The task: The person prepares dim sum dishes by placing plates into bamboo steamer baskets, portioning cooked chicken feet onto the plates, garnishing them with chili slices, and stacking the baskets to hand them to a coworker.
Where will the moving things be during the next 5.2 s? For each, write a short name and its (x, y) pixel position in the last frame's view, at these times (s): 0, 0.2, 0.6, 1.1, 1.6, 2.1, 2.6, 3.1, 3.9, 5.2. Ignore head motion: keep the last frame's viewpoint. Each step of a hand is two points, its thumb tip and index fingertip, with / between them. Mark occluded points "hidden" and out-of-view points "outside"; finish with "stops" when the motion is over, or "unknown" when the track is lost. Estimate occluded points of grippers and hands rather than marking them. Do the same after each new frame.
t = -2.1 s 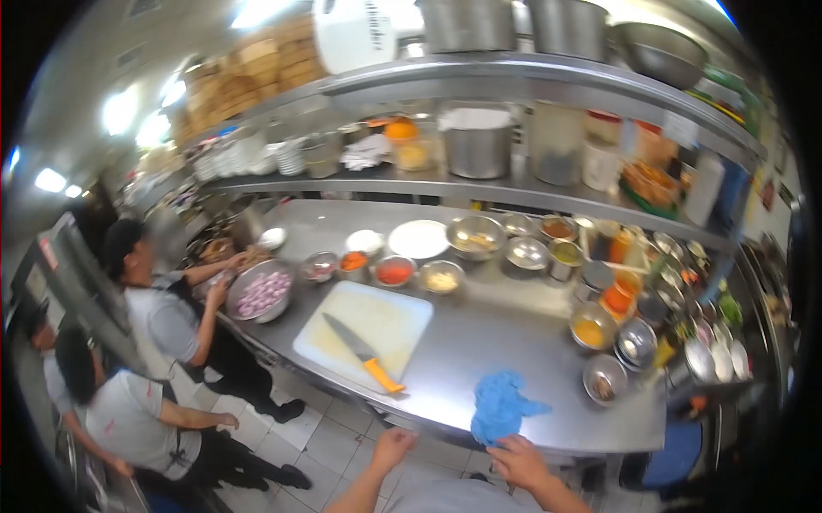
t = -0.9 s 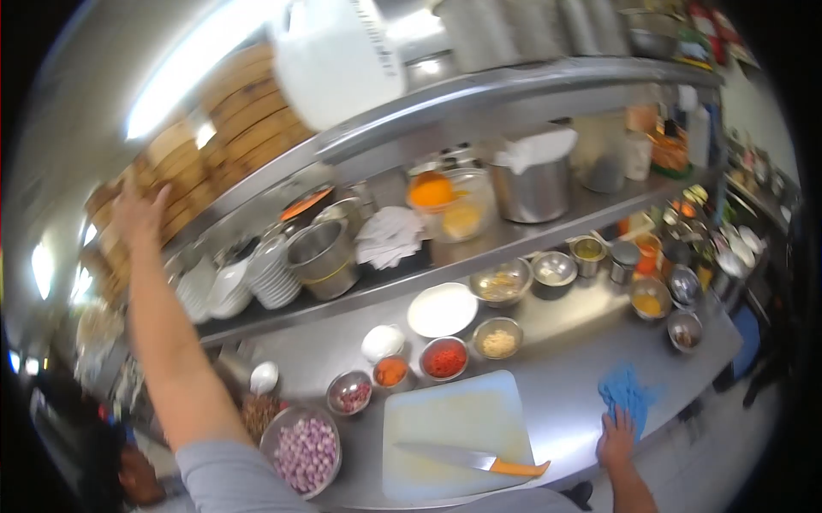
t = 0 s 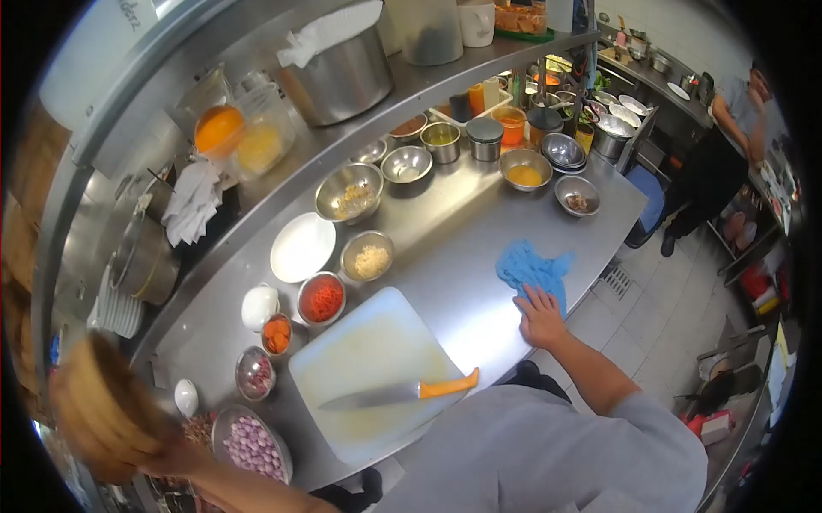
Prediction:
dark bamboo steamer basket: (100, 391) (249, 364) (454, 304) (445, 290) stops
light bamboo steamer basket: (109, 439) (260, 417) (500, 315) (504, 312) (503, 322) stops
perforated metal disc: hidden hidden hidden hidden hidden hidden hidden (73, 289) (426, 311) (505, 325)
left hand: (127, 407)/(110, 427) (282, 404)/(241, 404) (483, 323)/(451, 324) (481, 305)/(442, 306) (200, 252)/(188, 250) (130, 239)/(121, 250) (104, 237)/(100, 240) (63, 307)/(74, 311) (418, 293)/(410, 295) (499, 281)/(487, 249)
right hand: (526, 314)/(520, 297) (517, 308)/(515, 288) (516, 320)/(520, 298) (520, 294)/(518, 287) (525, 300)/(524, 296) (530, 298)/(529, 295) stops

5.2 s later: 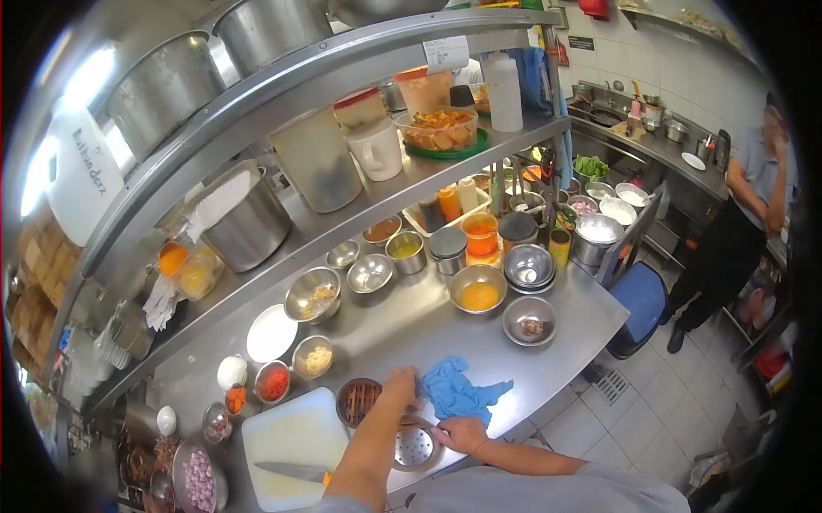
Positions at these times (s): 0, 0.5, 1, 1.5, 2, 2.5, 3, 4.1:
perforated metal disc: (416, 385) (399, 393) (222, 414) (107, 323) hidden hidden hidden hidden
small white plate: hidden hidden hidden hidden hidden (210, 419) (365, 399) (373, 393)
left hand: (417, 404)/(413, 372) (398, 385)/(392, 382) (237, 413)/(235, 406) (105, 332)/(101, 325) (105, 336)/(101, 333) (194, 424)/(194, 415) (367, 423)/(369, 414) outside
right hand: (433, 429)/(440, 430) (433, 426)/(440, 428) (431, 428)/(438, 429) (435, 424)/(439, 425) (441, 421)/(446, 423) (442, 421)/(445, 424) (436, 426)/(440, 428) (383, 509)/(373, 496)

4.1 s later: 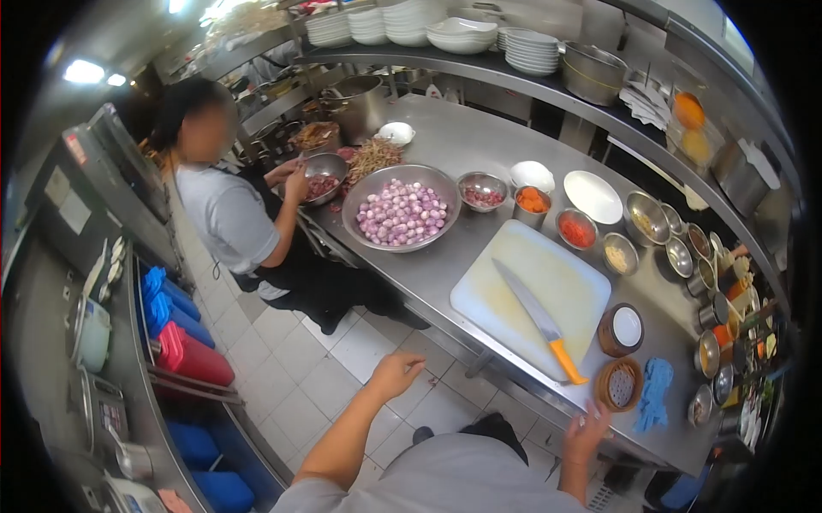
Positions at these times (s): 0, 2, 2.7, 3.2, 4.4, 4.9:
knife with orange handle: (542, 321) (568, 313) (602, 367) (603, 390) (606, 362) (590, 347)
plastic packet of chicken feet: hidden hidden (515, 289) (527, 292) (600, 342) (598, 346)
left hand: (422, 362)/(422, 357) (360, 125)/(359, 125) (511, 259)/(508, 261) (533, 285)/(533, 271) (586, 324)/(588, 321) (584, 322)/(587, 317)
right hand: (578, 416)/(591, 400) (556, 338)/(568, 333) (594, 404)/(601, 398) (590, 428)/(600, 423) (584, 406)/(602, 387) (572, 390)/(589, 367)

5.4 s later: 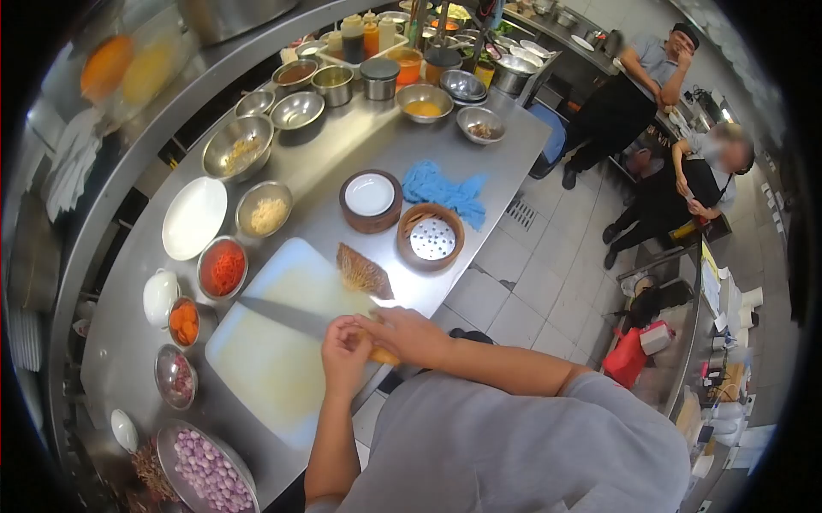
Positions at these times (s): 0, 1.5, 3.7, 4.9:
knotted plastic scrap: (356, 331) (488, 182) hidden hidden
left hand: (359, 330)/(345, 317) (390, 286)/(370, 245) (466, 171)/(452, 170) (317, 480)/(306, 477)
right hand: (380, 338)/(361, 312) (493, 184)/(490, 177) (536, 160)/(534, 153) (383, 421)/(373, 419)

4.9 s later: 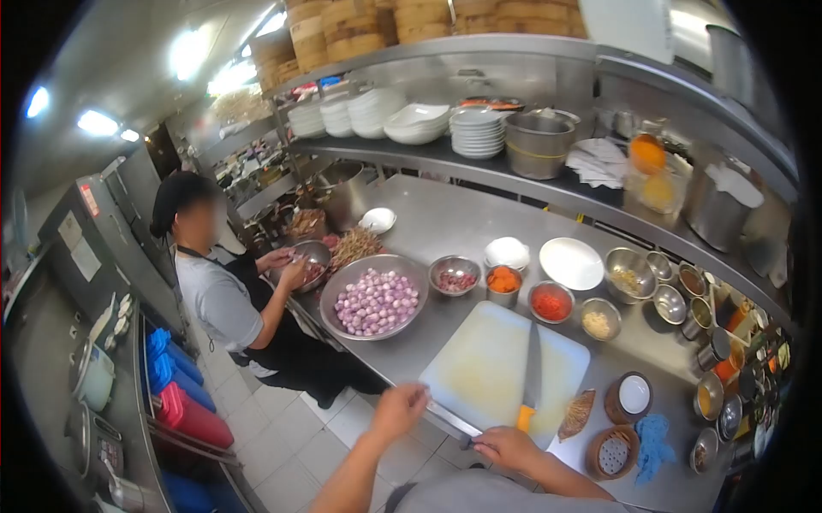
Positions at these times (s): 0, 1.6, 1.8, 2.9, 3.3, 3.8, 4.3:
bunch of chicken feet packets: hidden (307, 225) (309, 204) (497, 356) stops
left hand: (426, 393)/(424, 385) (302, 210)/(297, 208) (314, 193)/(316, 195) (536, 276)/(542, 254) (406, 13)/(400, 2) (500, 168)/(498, 147) (527, 276)/(535, 253)
right hand: (479, 445)/(477, 438) (456, 363)/(463, 354) (461, 363)/(467, 354) outside outside (487, 508)/outside (486, 502)/(496, 508)

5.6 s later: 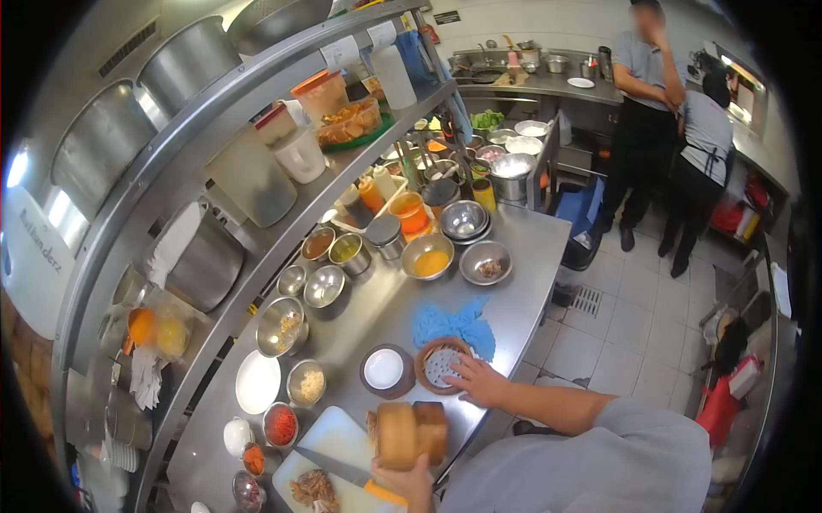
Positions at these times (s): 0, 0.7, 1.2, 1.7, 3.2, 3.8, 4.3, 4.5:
light bamboo steamer basket: (444, 366) (447, 357) (445, 357) (445, 356) (457, 349) stops
perforated metal disc: (443, 368) (447, 357) (446, 358) (444, 357) (453, 351) stops
light bamboo steamer basket: (396, 436) (389, 388) (375, 380) stops
dark bamboo steamer basket: (430, 432) (425, 412) stops
small white plates: hidden hidden hidden hidden hidden hidden (88, 459) (176, 494)
left hand: (418, 455)/(381, 447) (418, 394)/(390, 391) (434, 408)/(413, 393) (396, 406)/(384, 391) (127, 444)/(120, 441) (110, 436)/(103, 422) (97, 455)/(75, 449) (202, 501)/(160, 480)
right hand: (460, 395)/(444, 375) (469, 394)/(450, 365) (464, 395)/(447, 365) (463, 392)/(446, 365) (465, 389)/(452, 361) stops

